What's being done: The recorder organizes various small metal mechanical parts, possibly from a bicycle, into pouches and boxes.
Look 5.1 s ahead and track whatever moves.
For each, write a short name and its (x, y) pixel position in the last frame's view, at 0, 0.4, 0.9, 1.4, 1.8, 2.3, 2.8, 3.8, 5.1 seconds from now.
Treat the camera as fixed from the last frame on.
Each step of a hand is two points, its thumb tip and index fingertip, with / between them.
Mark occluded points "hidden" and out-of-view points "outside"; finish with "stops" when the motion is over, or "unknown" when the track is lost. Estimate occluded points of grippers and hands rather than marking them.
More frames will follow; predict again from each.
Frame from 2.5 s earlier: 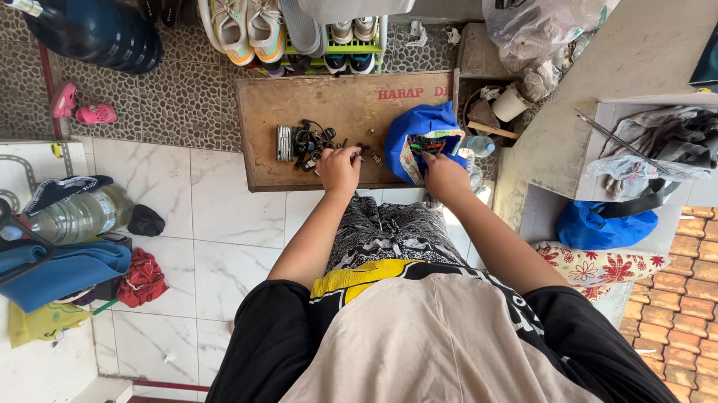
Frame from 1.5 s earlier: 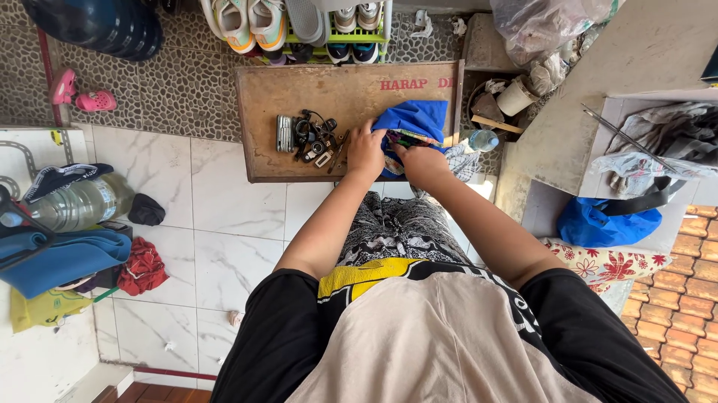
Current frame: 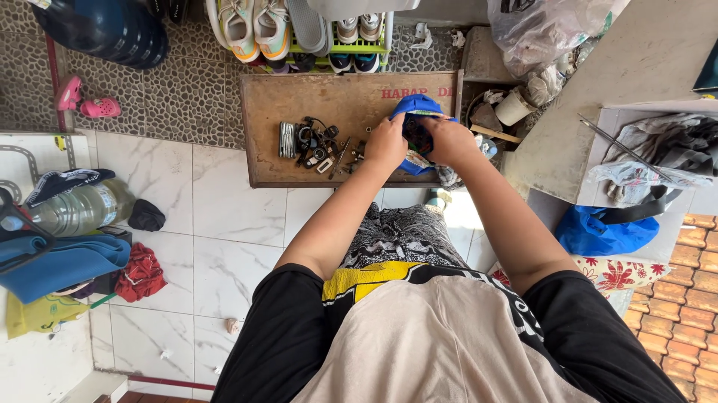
blue fabric bag with patterned trim: (418, 130) (415, 122) (410, 124) (412, 124) (406, 133) (410, 126) (410, 129) (401, 131) (412, 129)
gray and white checkered cloth: (449, 175) (466, 142) (468, 142) (469, 139) (472, 144) (467, 147) (439, 170) hidden (428, 187)
left hand: (400, 139)/(402, 112) (397, 139)/(399, 117) (399, 139)/(402, 121) (409, 146)/(403, 145) (351, 138)/(343, 138) (398, 142)/(392, 132) (400, 145)/(397, 140) (349, 149)/(343, 145) (412, 158)/(408, 154)
right hand: (426, 154)/(420, 120) (416, 129)/(413, 128) (417, 134)/(418, 129) (410, 147)/(415, 142) (424, 143)/(417, 131) (415, 133)/(420, 132) (428, 136)/(430, 135) (407, 139)/(407, 135) (426, 147)/(421, 144)

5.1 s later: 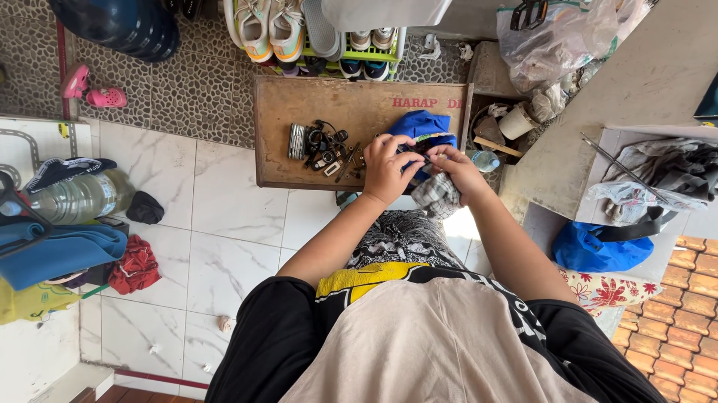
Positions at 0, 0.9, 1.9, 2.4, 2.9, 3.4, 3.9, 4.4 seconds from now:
blue fabric bag with patterned trim: (423, 137) (441, 138) (444, 138) (444, 140) (445, 136) (445, 137) (447, 145) (447, 148)
gray and white checkered cloth: (436, 195) (458, 194) (462, 195) (463, 195) (466, 190) (465, 193) (465, 196) hidden
left hand: (421, 166)/(418, 161) (422, 132)/(425, 128) (426, 134)/(427, 132) (428, 134)/(429, 130) (424, 135)/(435, 122) (425, 136)/(436, 120) (427, 163)/(437, 137) (428, 159)/(434, 143)
right hand: (434, 155)/(430, 152) (459, 150)/(461, 145) (462, 149)/(458, 143) (462, 150)/(457, 137) (466, 147)/(457, 131) (461, 145)/(464, 138) (446, 179)/(457, 158) (451, 169)/(458, 169)

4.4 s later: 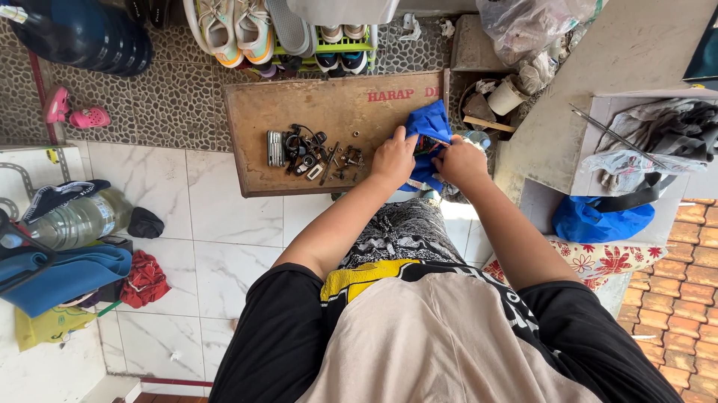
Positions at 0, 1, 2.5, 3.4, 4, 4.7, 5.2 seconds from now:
blue fabric bag with patterned trim: (427, 141) (422, 139) (427, 136) (418, 143) (418, 143) (426, 149) (432, 156)
gray and white checkered cloth: hidden hidden hidden (438, 189) (402, 197) (471, 149) (479, 156)
small metal part: hidden hidden hidden (411, 155) (384, 174) hidden hidden
left hand: (410, 155)/(413, 138) (404, 154)/(409, 132) (416, 151)/(415, 151) (408, 160)/(406, 159) (380, 177)/(382, 177) (415, 178)/(417, 167) (396, 168)/(407, 135)
right hand: (434, 162)/(442, 161) (426, 150)/(432, 143) (439, 154)/(444, 151) (441, 163)/(446, 158) (389, 181)/(390, 172) (456, 187)/(449, 178) (470, 187)/(463, 172)

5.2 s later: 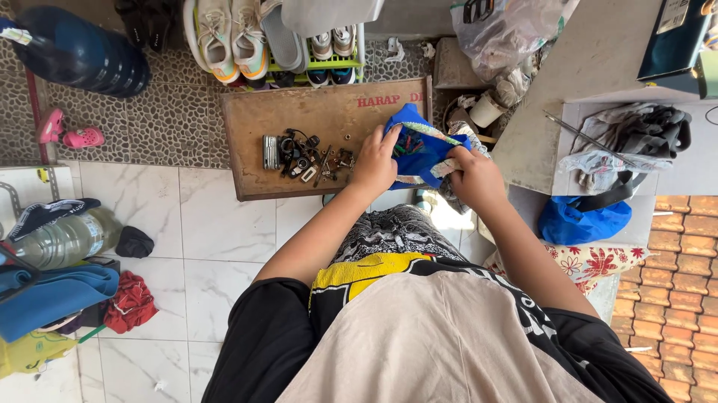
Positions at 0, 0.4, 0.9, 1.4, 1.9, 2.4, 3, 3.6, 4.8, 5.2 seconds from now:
blue fabric bag with patterned trim: (421, 146) (394, 155) (323, 186) (323, 238) (195, 345) (44, 356) outside outside outside outside
gray and white checkered cloth: (464, 151) (445, 147) (405, 159) (389, 131) (389, 131) (389, 131) hidden hidden hidden hidden
left hand: (388, 157)/(397, 125) (356, 170)/(361, 134) (299, 210)/(271, 171) (303, 296)/(256, 281) (176, 396)/(105, 383) outside outside outside outside outside
right hand: (457, 170)/(450, 157) (430, 187)/(421, 169) (400, 150)/(404, 145) (351, 192)/(339, 179) (165, 347)/(152, 374) (18, 350)/(27, 362) outside outside outside outside

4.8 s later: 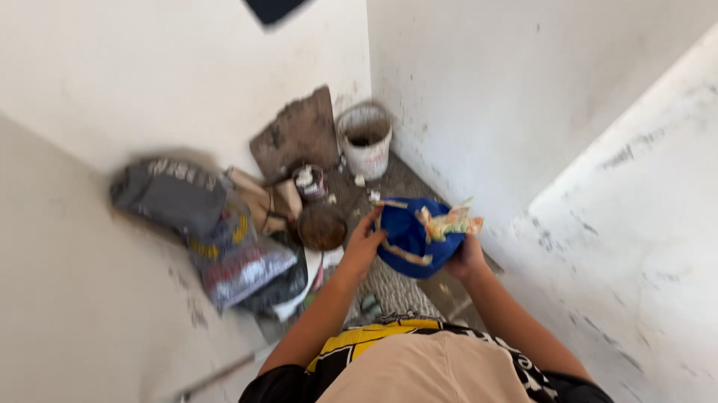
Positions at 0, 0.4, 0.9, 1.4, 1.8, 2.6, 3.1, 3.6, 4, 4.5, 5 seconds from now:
blue fabric bag with patterned trim: (417, 235) (411, 141) (396, 45) (365, 21) (364, 29) (357, 31) (359, 21) (358, 21) (358, 22) (357, 16) (353, 17)
left hand: (383, 232)/(379, 208) (373, 128)/(377, 119) (367, 54)/(361, 58) (356, 36)/(335, 40) (355, 14)/(354, 17) (335, 13)/(336, 13) (327, 17)/(327, 16) (331, 19)/(332, 18) (334, 20)/(334, 19) (344, 19)/(316, 17) (345, 28)/(337, 29)
right hand: (460, 213)/(433, 213) (445, 142)/(427, 137) (424, 41)/(426, 40) (369, 7)/(366, 3) (363, 11)/(359, 6) (372, 21)/(369, 21) (383, 8)/(380, 9) (370, 20)/(370, 14) (369, 21)/(371, 15) (369, 4)/outside outside

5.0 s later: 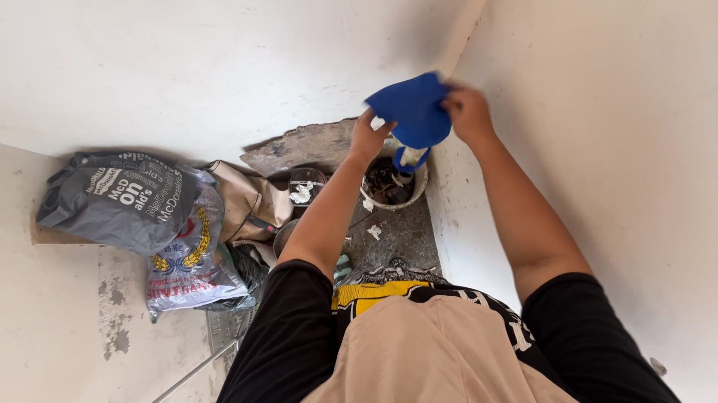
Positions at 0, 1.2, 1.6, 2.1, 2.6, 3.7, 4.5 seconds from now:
blue fabric bag with patterned trim: (412, 114) (412, 114) (413, 117) (414, 130) (425, 118) (437, 168) (489, 218)
left hand: (394, 122)/(386, 110) (381, 114)/(376, 118) (373, 118)/(371, 118) (404, 122)/(392, 125) (401, 132)/(380, 98) (453, 124)/(446, 117) (480, 192)/(497, 177)
right hand: (452, 95)/(450, 90) (440, 107)/(450, 104) (459, 99)/(459, 89) (427, 124)/(434, 116) (449, 99)/(451, 104) (451, 197)/(463, 188) (533, 232)/(536, 230)

